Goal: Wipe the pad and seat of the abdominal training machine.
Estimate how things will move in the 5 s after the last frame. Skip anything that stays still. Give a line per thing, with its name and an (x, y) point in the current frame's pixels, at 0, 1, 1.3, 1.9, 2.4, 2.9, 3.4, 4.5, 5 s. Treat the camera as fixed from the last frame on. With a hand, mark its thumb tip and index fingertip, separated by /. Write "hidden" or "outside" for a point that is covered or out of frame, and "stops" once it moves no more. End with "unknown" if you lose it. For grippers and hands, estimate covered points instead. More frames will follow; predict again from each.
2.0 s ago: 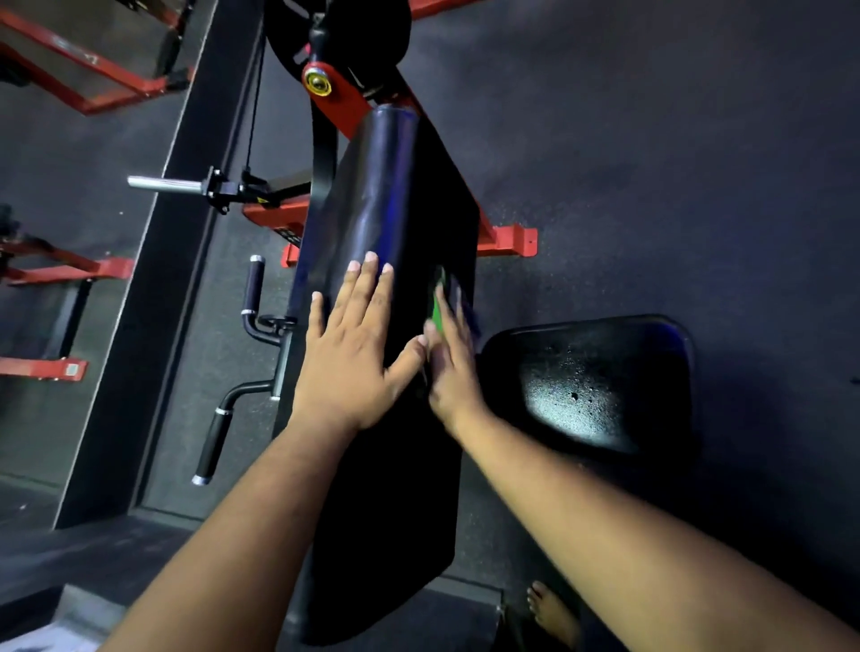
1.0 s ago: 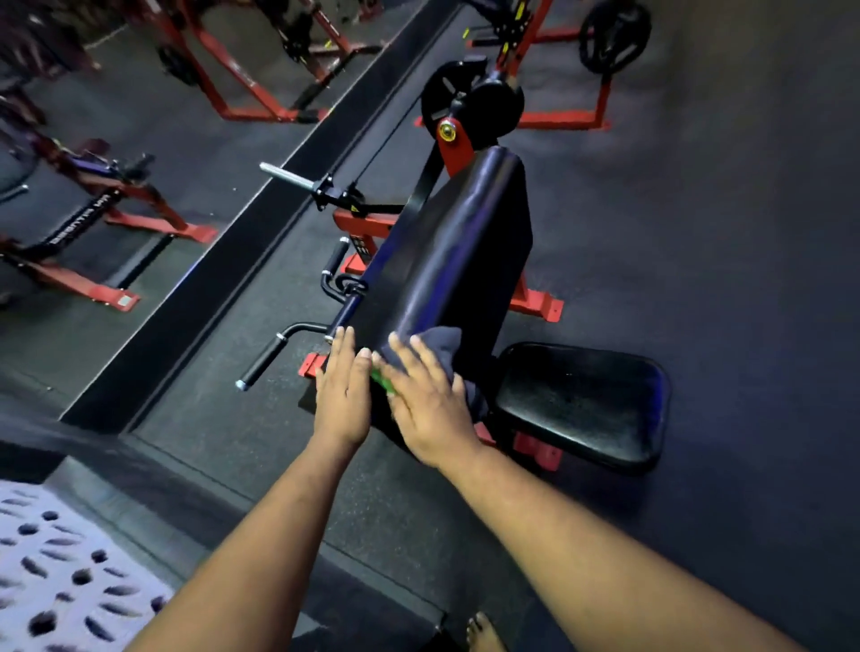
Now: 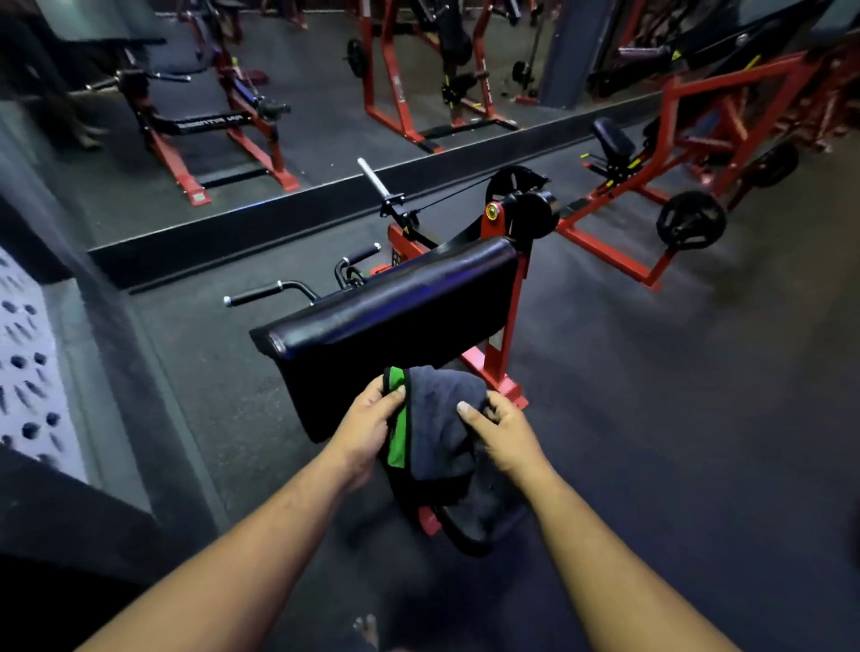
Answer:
gray and green towel: (435, 428) (485, 398) (530, 393) (570, 409) (542, 405) (539, 415) (507, 453) (492, 441) (469, 435)
left hand: (407, 394)/(419, 381) (459, 384)/(456, 389) (494, 393)/(528, 416) (531, 393)/(545, 401) (520, 397)/(490, 410) (516, 414)/(483, 405) (477, 469)/(455, 461) (481, 485)/(451, 464) (480, 483)/(446, 465)
right hand: (457, 403)/(463, 397) (492, 379)/(483, 378) (541, 385)/(525, 377) (587, 405)/(547, 366) (557, 371)/(564, 363) (533, 398)/(529, 368) (497, 473)/(485, 440) (492, 458)/(477, 432) (469, 446)/(450, 429)

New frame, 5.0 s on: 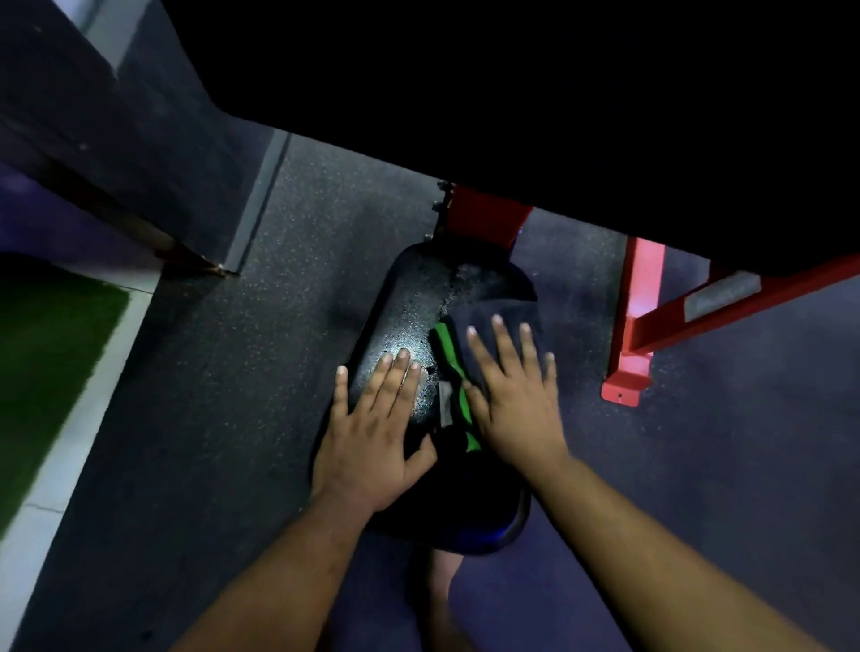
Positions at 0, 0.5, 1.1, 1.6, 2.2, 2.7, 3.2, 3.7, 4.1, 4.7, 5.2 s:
gray and green towel: (486, 370) (445, 288) (398, 386) (421, 395) (395, 472) (401, 387) (409, 348) (479, 381) (477, 501) (492, 482) (505, 407)
left hand: (424, 438)/(411, 365) (385, 444)/(355, 386) (351, 505)/(294, 411) (334, 479)/(303, 394) (304, 488)/(282, 405) (315, 492)/(291, 413) (368, 453)/(322, 378) (416, 439)/(373, 363) (411, 440)/(370, 363) (418, 444)/(388, 373) (414, 445)/(389, 373)
right hand: (468, 382)/(474, 330) (416, 277)/(420, 239) (342, 402)/(337, 356) (378, 394)/(395, 337) (350, 518)/(317, 455) (343, 400)/(334, 353) (355, 349)/(350, 304) (446, 361)/(457, 310) (426, 513)/(437, 449) (464, 465)/(507, 419) (480, 389)/(523, 353)

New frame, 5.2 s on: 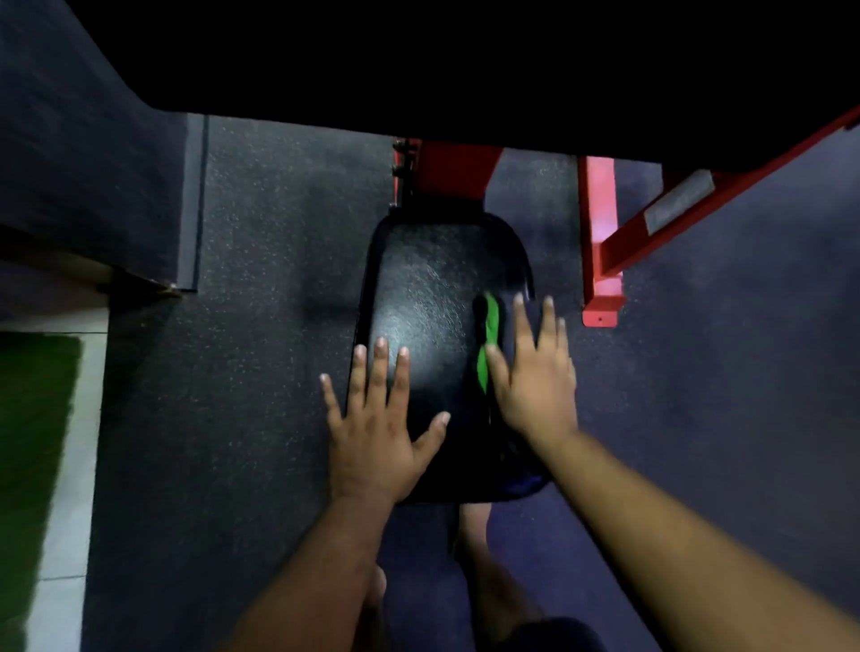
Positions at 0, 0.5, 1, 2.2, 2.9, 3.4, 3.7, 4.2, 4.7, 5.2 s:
gray and green towel: (517, 356) (481, 272) (498, 345) (448, 438) (527, 446) (522, 381) (470, 459) outside hidden hidden
left hand: (441, 414)/(398, 352) (435, 409)/(389, 351) (437, 408)/(386, 350) (351, 431)/(309, 375) (449, 435)/(414, 370) (444, 436)/(415, 368) (397, 440)/(367, 373) outside unknown
right hand: (490, 345)/(522, 300) (452, 271)/(457, 221) (465, 365)/(471, 307) (391, 497)/(362, 444) (494, 461)/(511, 401) (504, 392)/(524, 343) (417, 473)/(439, 415) outside/(532, 635) unknown

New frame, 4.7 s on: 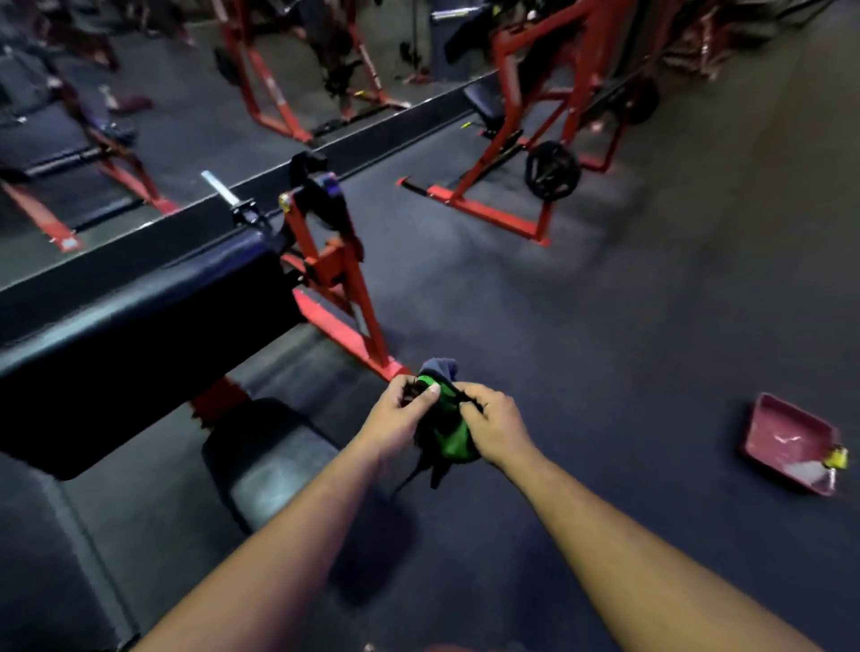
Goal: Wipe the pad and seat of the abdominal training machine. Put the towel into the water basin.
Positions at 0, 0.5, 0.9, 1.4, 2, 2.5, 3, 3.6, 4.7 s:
gray and green towel: (441, 419) (682, 416) (808, 354) outside outside outside outside outside outside
left hand: (439, 395)/(429, 398) (684, 396)/(650, 385) (753, 321)/(735, 317) outside outside outside outside outside (846, 378)/(844, 381)
right hand: (464, 411)/(446, 392) (713, 342)/(717, 337) outside outside outside outside outside outside outside

